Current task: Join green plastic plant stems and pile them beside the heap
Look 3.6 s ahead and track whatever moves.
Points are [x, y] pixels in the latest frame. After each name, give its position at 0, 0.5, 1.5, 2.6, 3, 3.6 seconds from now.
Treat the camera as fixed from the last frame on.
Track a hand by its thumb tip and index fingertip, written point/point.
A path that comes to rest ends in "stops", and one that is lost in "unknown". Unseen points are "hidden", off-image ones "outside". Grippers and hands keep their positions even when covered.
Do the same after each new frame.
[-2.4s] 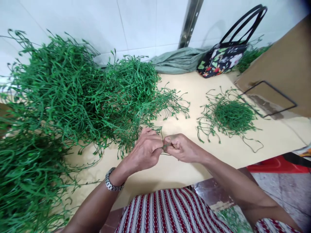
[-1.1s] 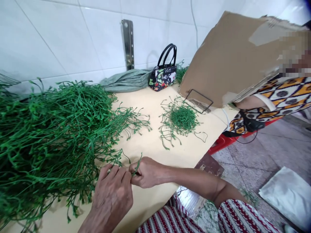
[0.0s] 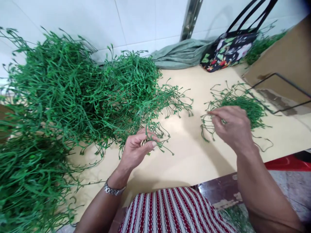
small bunch of green plastic stems: [156, 137] [158, 140] [158, 141] [163, 137] [162, 140] [166, 148]
left hand: [158, 143]/[159, 143] [159, 143]/[159, 144] [162, 147]/[159, 152] [160, 147]/[163, 150] [160, 149]/[159, 156] [166, 149]/[156, 158]
right hand: [212, 119]/[205, 117] [166, 143]/[164, 145] [165, 148]/[162, 148] [165, 150]/[166, 150] [168, 148]/[167, 153] [166, 153]/[175, 161]

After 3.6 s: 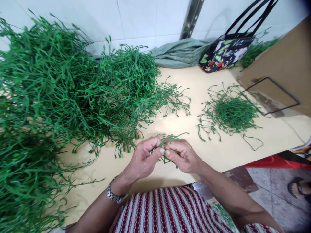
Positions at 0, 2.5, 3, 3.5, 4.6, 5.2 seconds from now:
small bunch of green plastic stems: [165, 146] [165, 141] [160, 138] [154, 134] [148, 141] [151, 144]
left hand: [165, 147]/[155, 156] [177, 143]/[171, 142] unknown
right hand: [165, 151]/[174, 159] [227, 166]/[197, 166] [237, 103]/[235, 97] [193, 116]/[186, 110] [158, 148]/[148, 142] [158, 145]/[153, 142]

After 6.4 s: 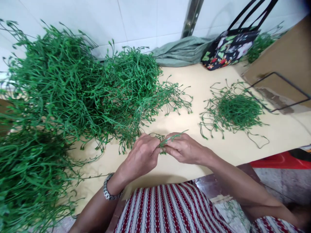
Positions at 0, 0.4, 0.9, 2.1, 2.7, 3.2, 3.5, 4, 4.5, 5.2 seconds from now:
small bunch of green plastic stems: [163, 143] [163, 141] [159, 143] [163, 134] [148, 142] [149, 143] [153, 143] [155, 154] [154, 147] [154, 144]
left hand: [157, 147]/[157, 155] [159, 149]/[161, 157] [162, 149]/[165, 152] [167, 140]/[168, 142] [140, 135]/[142, 140] [130, 143]/[136, 141] [118, 157]/[120, 156] [155, 151]/[159, 148] [153, 150]/[157, 151] [153, 149]/[158, 149]
right hand: [163, 147]/[164, 150] [169, 149]/[172, 155] [198, 129]/[192, 131] [172, 141]/[170, 149] [208, 120]/[207, 113] [164, 136]/[162, 134] [168, 143]/[167, 142] [160, 152]/[160, 153] [159, 150]/[163, 153] [157, 154]/[158, 148]

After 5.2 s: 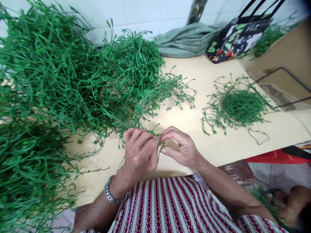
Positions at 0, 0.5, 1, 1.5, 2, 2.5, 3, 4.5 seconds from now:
small bunch of green plastic stems: [156, 139] [159, 147] [157, 152] [153, 150] [156, 141] [159, 142] hidden [160, 139]
left hand: [155, 143]/[161, 144] [155, 147]/[160, 152] [160, 149]/[152, 163] [156, 140]/[161, 143] [157, 137]/[159, 137] [157, 140]/[162, 142] [156, 145]/[153, 155] [158, 139]/[162, 140]
right hand: [160, 149]/[161, 143] [163, 146]/[164, 148] [161, 154]/[167, 159] [212, 111]/[211, 103] [161, 138]/[160, 137] [161, 140]/[162, 141] [163, 146]/[165, 150] [165, 138]/[162, 139]

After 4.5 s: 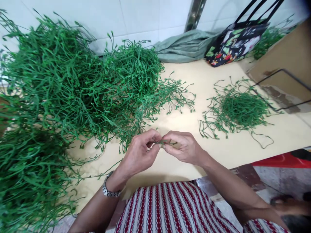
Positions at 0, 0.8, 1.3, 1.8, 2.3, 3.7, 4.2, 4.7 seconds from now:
small bunch of green plastic stems: [159, 144] [160, 147] [163, 149] [167, 151] [164, 141] [167, 145] [160, 148] [161, 146]
left hand: [158, 144]/[162, 145] [160, 144]/[161, 151] [165, 147]/[164, 154] [163, 149]/[163, 155] [162, 137]/[164, 139] [163, 143]/[164, 147] [159, 141]/[158, 138] [163, 139]/[160, 139]
right hand: [165, 144]/[161, 144] [164, 146]/[160, 145] [166, 148]/[165, 150] [169, 146]/[166, 148] [220, 113]/[220, 105] [177, 140]/[176, 144] [219, 114]/[218, 109] [166, 141]/[161, 140]

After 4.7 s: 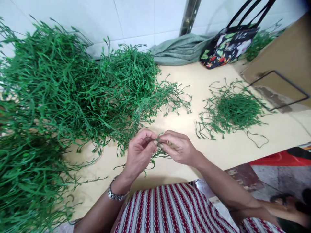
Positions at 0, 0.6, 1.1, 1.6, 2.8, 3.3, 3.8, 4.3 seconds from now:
small bunch of green plastic stems: [158, 149] [157, 160] [155, 165] [159, 155] [156, 163] [155, 150] [159, 143] [160, 142]
left hand: [160, 141]/[157, 142] [165, 152]/[162, 150] [162, 153]/[158, 160] [159, 145]/[160, 145] [166, 154]/[162, 163] [153, 139]/[158, 140] [155, 137]/[160, 130] [149, 143]/[155, 136]
right hand: [162, 143]/[158, 143] [164, 148]/[160, 148] [166, 151]/[165, 156] [217, 116]/[213, 112] [164, 158]/[168, 165] [214, 120]/[212, 115] [161, 143]/[161, 147] [164, 142]/[165, 145]

